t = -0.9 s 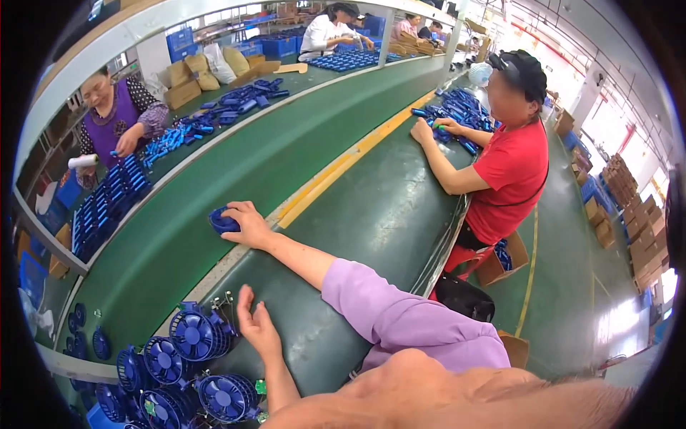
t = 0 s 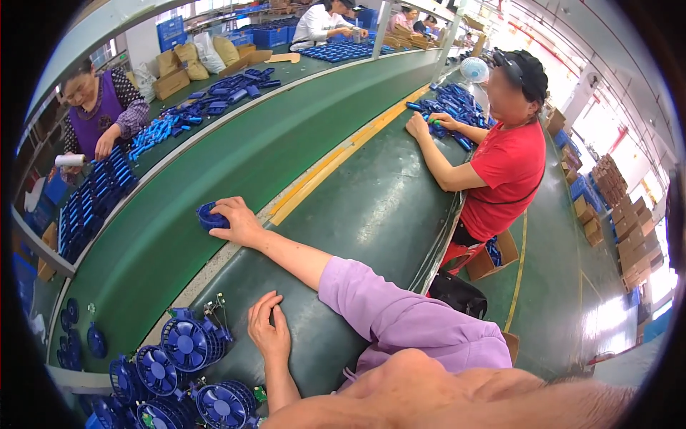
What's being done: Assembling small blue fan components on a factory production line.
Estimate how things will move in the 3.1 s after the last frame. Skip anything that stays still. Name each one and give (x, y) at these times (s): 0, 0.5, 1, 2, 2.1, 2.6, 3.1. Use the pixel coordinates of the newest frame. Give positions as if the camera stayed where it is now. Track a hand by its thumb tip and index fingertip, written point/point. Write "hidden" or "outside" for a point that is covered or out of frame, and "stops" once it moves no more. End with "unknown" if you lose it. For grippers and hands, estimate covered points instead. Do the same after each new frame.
blue round fan housing with circuit board: (212, 217) (217, 216) (223, 212) (222, 211) (226, 206) stops
left hand: (277, 307)/(280, 300) (278, 304)/(281, 297) (281, 300)/(283, 293) (282, 296)/(284, 290) stops
right hand: (216, 232)/(214, 211) (222, 230)/(219, 210) (229, 227)/(222, 208) (228, 222)/(222, 204) (230, 220)/(223, 203) unknown

